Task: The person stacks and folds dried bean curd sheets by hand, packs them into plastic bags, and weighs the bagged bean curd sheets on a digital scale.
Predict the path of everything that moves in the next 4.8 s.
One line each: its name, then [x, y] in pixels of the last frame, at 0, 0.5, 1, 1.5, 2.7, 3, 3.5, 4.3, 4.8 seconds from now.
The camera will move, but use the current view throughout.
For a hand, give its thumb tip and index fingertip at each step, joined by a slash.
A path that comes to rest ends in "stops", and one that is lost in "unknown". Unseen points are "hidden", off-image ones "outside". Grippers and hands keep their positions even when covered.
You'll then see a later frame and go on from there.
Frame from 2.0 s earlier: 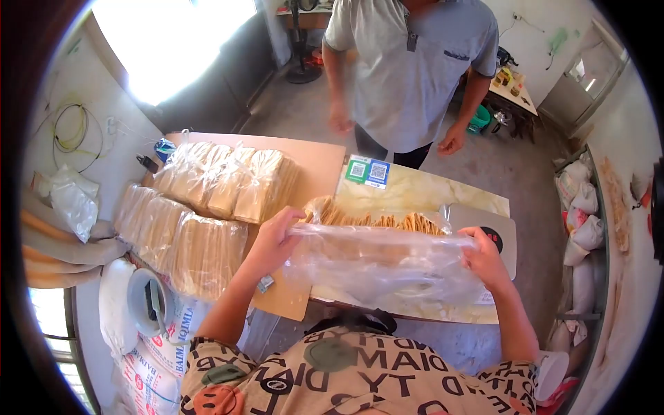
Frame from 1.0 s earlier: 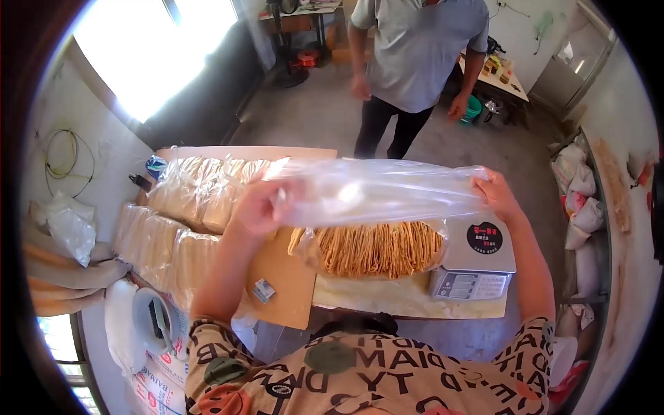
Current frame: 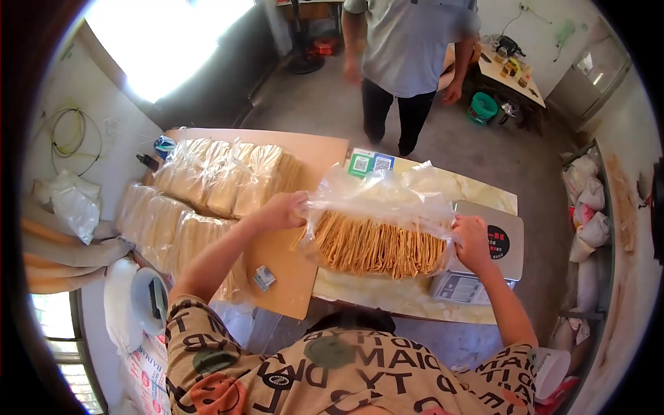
clear plastic carrier bag: [382, 199] [380, 208] [382, 226] [376, 242] [373, 239] [372, 243] [372, 243] [373, 253] [367, 221]
wrapped bundle of dried bean curd sheets: [378, 243] [378, 243] [378, 243] [378, 243] [375, 243] [374, 244] [373, 243] [373, 252] [368, 216]
left hand: [304, 221]/[311, 203] [304, 238]/[306, 227] [303, 263]/[305, 244] [304, 270]/[305, 267] [311, 242]/[314, 233] [320, 241]/[319, 231] [297, 233]/[298, 225] [334, 261]/[334, 250] [337, 261]/[331, 264]
right hand: [454, 238]/[455, 234] [453, 250]/[458, 247] [449, 272]/[450, 262] [441, 281]/[442, 271] [436, 261]/[433, 253] [424, 261]/[435, 255] [434, 276]/[438, 268] [428, 267]/[420, 261] [419, 244]/[413, 246]

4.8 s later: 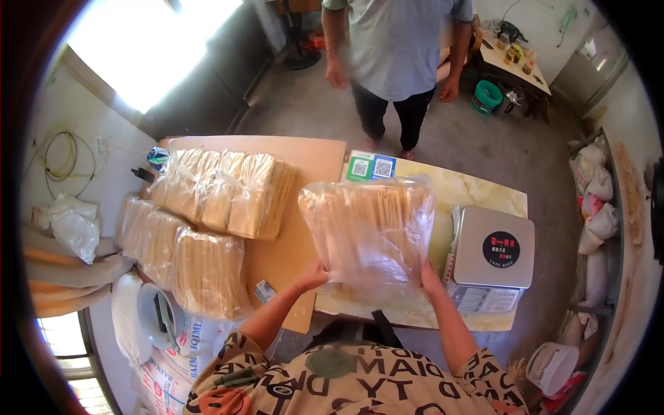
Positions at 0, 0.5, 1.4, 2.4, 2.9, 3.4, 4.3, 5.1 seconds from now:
clear plastic carrier bag: [368, 232] [375, 228] [371, 226] [366, 217] stops
wrapped bundle of dried bean curd sheets: [368, 228] [375, 225] [367, 215] stops
folded blue banknote: [265, 292] [265, 292] [265, 292] [265, 292] [295, 282] [394, 346] [439, 352] hidden
brown wooden cabinet door: hidden hidden hidden hidden hidden [428, 339] [488, 357] [472, 341]
left hand: [338, 275]/[332, 278] [331, 267]/[320, 246] [305, 276]/[307, 273] [296, 285]/[290, 272] [294, 297]/[297, 288] [387, 338]/[395, 338] [440, 352]/[440, 348] [427, 342]/[428, 343]
right hand: [424, 255]/[418, 255] [433, 264]/[427, 260] [420, 259]/[436, 251] [387, 283]/[390, 281] [398, 334]/[403, 326] [456, 356]/[457, 354] [452, 375]/[456, 374] [429, 361]/[432, 352]

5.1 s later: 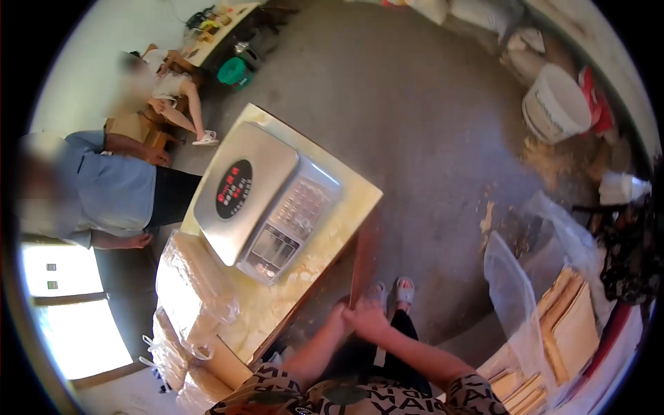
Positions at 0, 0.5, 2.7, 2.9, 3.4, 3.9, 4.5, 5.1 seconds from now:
clear plastic carrier bag: [195, 288] [195, 288] [195, 288] [195, 288] [190, 293] [179, 305] [147, 330] [125, 309]
wrapped bundle of dried bean curd sheets: [192, 286] [192, 286] [192, 286] [192, 286] [192, 286] [180, 302] [152, 328] [129, 309]
left hand: [349, 299]/[358, 296] [320, 288]/[324, 281] unknown
right hand: [358, 319]/[351, 309] [405, 316]/[403, 304] unknown

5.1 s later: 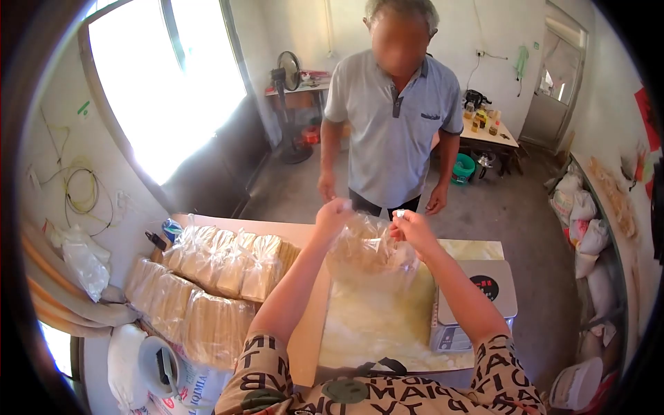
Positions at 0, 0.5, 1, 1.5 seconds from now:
clear plastic carrier bag: [371, 255] [376, 249] [384, 257] [321, 303]
wrapped bundle of dried bean curd sheets: [371, 259] [375, 249] [383, 257] [320, 307]
left hand: [350, 212]/[350, 208] [334, 206]/[333, 201] [322, 214]/[321, 205] [252, 239]/[241, 208]
right hand: [394, 217]/[391, 218] [414, 218]/[415, 216] [427, 236]/[427, 229] [402, 344]/[403, 340]

